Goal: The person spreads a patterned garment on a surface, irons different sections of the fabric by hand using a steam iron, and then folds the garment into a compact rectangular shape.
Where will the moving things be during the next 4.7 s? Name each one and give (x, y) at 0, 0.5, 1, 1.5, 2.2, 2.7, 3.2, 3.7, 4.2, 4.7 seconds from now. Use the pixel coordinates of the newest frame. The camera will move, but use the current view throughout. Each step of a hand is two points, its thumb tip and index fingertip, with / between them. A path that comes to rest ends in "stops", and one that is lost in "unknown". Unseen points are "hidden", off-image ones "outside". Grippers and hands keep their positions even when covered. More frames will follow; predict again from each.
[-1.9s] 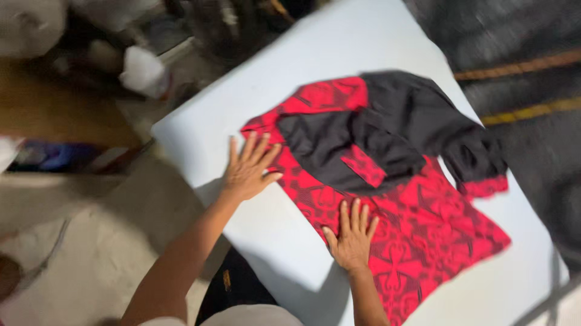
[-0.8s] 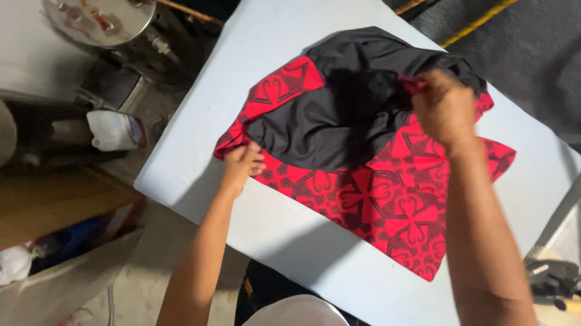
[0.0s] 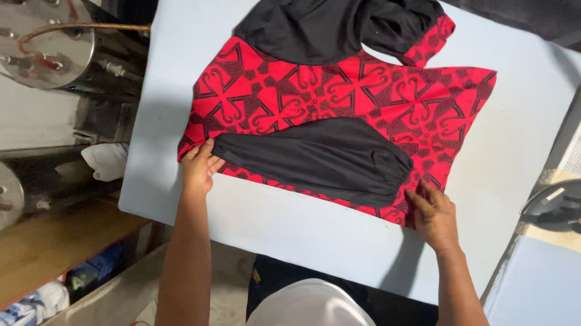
red patterned blouse with black sleeves: (331, 104) (332, 103) (333, 104) (336, 101) (325, 106) (348, 106) (348, 106) (348, 106) (369, 99) (340, 132)
left hand: (209, 141)/(211, 142) (209, 142)/(214, 146) (203, 149)/(211, 149) (207, 150)/(212, 156) (201, 153)/(206, 161) (347, 161)/(346, 123) (340, 167)/(335, 126) (352, 71)/(344, 38) outside (295, 112)/(298, 103)
right hand: (418, 206)/(409, 190) (342, 118)/(351, 114) (342, 111)/(353, 109) (337, 113)/(348, 110) (360, 117)/(370, 112) (379, 163)/(398, 138) (441, 181)/(468, 160) (527, 122)/(545, 108) (539, 67)/(548, 63) (494, 166)/(494, 156)

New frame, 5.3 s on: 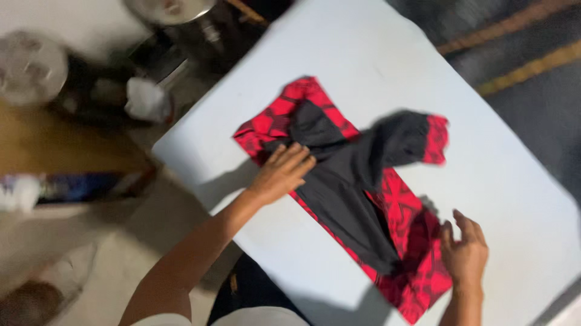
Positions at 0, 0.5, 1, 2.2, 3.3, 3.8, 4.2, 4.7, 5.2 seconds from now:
red patterned blouse with black sleeves: (350, 186) (350, 213) (349, 212) (335, 210) (328, 191) (327, 185) stops
left hand: (301, 182)/(309, 158) (280, 137)/(279, 141) (304, 119)/(298, 123) (283, 113)/(279, 109) (304, 118)/(303, 114) (310, 132)/(304, 107) (297, 135)/(309, 108) (285, 124)/(304, 115) (293, 121)/(289, 116)
right hand: (445, 226)/(453, 214) (303, 169)/(313, 155) (288, 183)/(282, 169) (276, 141)/(279, 133) (400, 146)/(410, 150) (256, 282)/(255, 276) (295, 250)/(318, 245) (276, 296)/(274, 277) (274, 296)/(271, 278)

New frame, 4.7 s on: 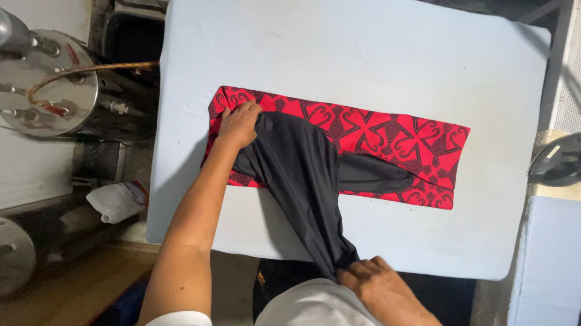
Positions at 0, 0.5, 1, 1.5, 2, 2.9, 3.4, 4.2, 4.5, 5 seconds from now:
red patterned blouse with black sleeves: (329, 152) (328, 153) (330, 144) (338, 137) (337, 131) (351, 118) (362, 127) (334, 149) stops
left hand: (250, 131)/(258, 110) (254, 125)/(247, 124) (243, 127)/(239, 127) (253, 99)/(248, 98) (284, 91)/(278, 75) (384, 137)/(380, 90) (441, 213)/(458, 183) (366, 176)/(345, 128) (365, 172)/(343, 125) (325, 112)/(286, 77)
right hand: (357, 286)/(344, 272) (356, 287)/(342, 273) (384, 264)/(375, 251) (428, 141)/(443, 129) (423, 138)/(444, 122) (447, 120)/(466, 97) (471, 147)/(477, 138) (388, 169)/(396, 123) (389, 166)/(397, 122) (402, 169)/(413, 128)

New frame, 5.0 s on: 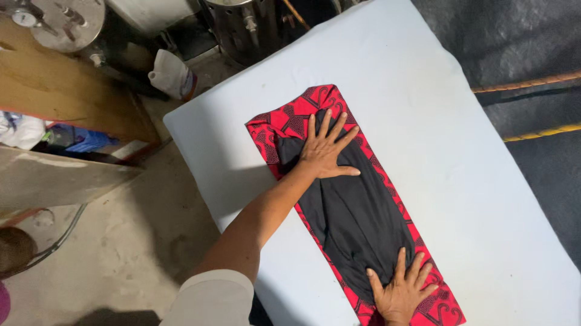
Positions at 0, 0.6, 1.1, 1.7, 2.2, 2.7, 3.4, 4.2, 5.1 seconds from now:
red patterned blouse with black sleeves: (352, 213) (352, 213) (445, 232) (365, 216) (251, 234) (235, 219) (234, 178) (263, 177) (301, 171)
left hand: (358, 174)/(356, 125) (351, 147)/(337, 100) (378, 271)/(401, 239) (395, 318)/(416, 303) (324, 267)/(336, 272) (241, 215)/(245, 210) (271, 230)/(275, 225) (258, 194)/(251, 191) (266, 197)/(263, 187)
right hand: (368, 269)/(405, 248) (376, 266)/(411, 241) (454, 285)/(487, 272) (471, 303)/(472, 281) (428, 164)/(410, 188) (310, 160)/(320, 152) (341, 192)/(344, 195) (305, 205)/(325, 175) (364, 211)/(375, 191)

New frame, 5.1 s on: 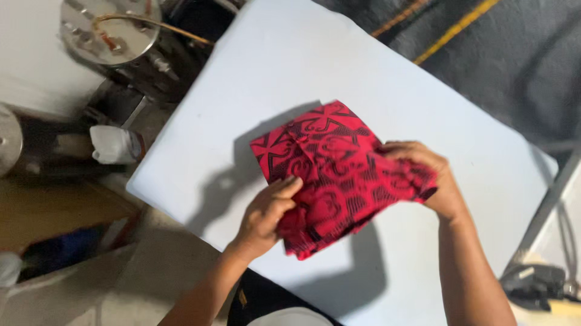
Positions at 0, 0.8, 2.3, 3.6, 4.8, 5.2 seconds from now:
red patterned blouse with black sleeves: (334, 177) (323, 160) (355, 193) (354, 195) (353, 191) (358, 186)
left hand: (295, 213)/(288, 205) (361, 172)/(374, 160) (320, 170)/(309, 166) (309, 194)/(301, 196) (361, 139)/(348, 136) (365, 131)/(358, 136)
right hand: (388, 182)/(389, 160) (314, 225)/(317, 224) (377, 232)/(372, 235) (351, 248)/(352, 254) (307, 196)/(336, 179) (291, 194)/(316, 174)

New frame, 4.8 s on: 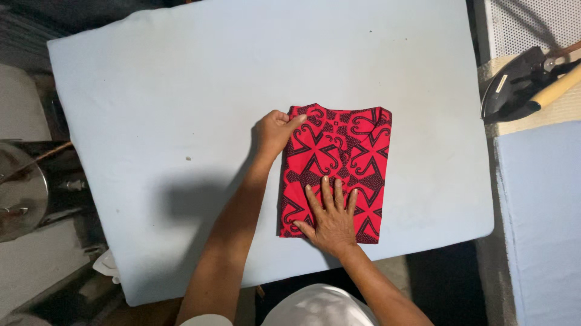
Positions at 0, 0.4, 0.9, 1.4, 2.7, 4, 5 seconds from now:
red patterned blouse with black sleeves: (336, 174) (335, 170) (336, 169) (338, 168) (335, 182) (341, 159) (340, 163)
left hand: (302, 119)/(289, 124) (297, 113)/(296, 120) (296, 108)/(293, 121) (302, 113)/(301, 122) (298, 224)/(292, 228) (321, 170)/(306, 142) (307, 99)/(297, 101)
right hand: (295, 223)/(308, 186) (281, 232)/(288, 196) (283, 231)/(290, 196) (283, 235)/(288, 198) (303, 164)/(307, 162) (328, 216)/(343, 185) (311, 194)/(330, 157)

